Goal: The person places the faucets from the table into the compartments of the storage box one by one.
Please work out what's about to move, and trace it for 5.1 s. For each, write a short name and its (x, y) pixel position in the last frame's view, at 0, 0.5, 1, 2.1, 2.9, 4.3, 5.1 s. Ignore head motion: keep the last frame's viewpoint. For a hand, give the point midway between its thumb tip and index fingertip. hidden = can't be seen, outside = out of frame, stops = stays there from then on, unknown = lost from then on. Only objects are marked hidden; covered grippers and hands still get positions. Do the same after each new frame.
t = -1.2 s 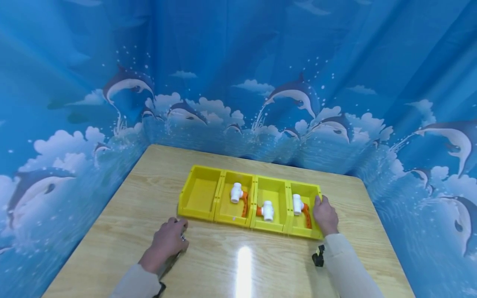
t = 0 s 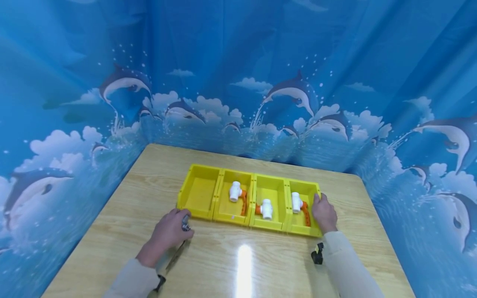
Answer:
metal faucet with lever handle: (185, 225) (189, 221) (192, 217) (192, 210) (191, 206) (195, 195) (199, 186)
left hand: (190, 225) (197, 222) (199, 219) (198, 211) (197, 207) (201, 196) (203, 187)

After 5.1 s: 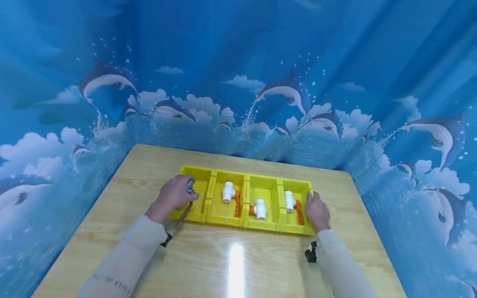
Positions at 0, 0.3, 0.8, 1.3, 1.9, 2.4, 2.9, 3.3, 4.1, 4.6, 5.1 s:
metal faucet with lever handle: (190, 188) (189, 185) (189, 182) (193, 183) (198, 186) (199, 188) (201, 189) stops
left hand: (195, 189) (194, 186) (193, 184) (196, 183) (201, 186) (203, 189) (204, 189) (204, 190) (205, 188) stops

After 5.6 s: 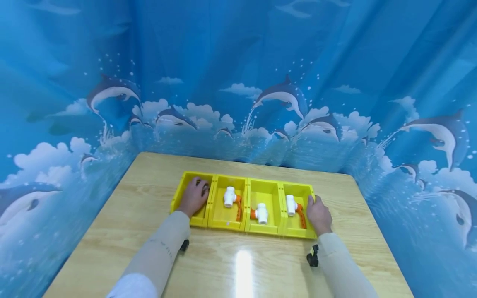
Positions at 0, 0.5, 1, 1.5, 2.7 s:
left hand: (207, 187) (206, 179) (201, 175) (194, 178) (186, 178)

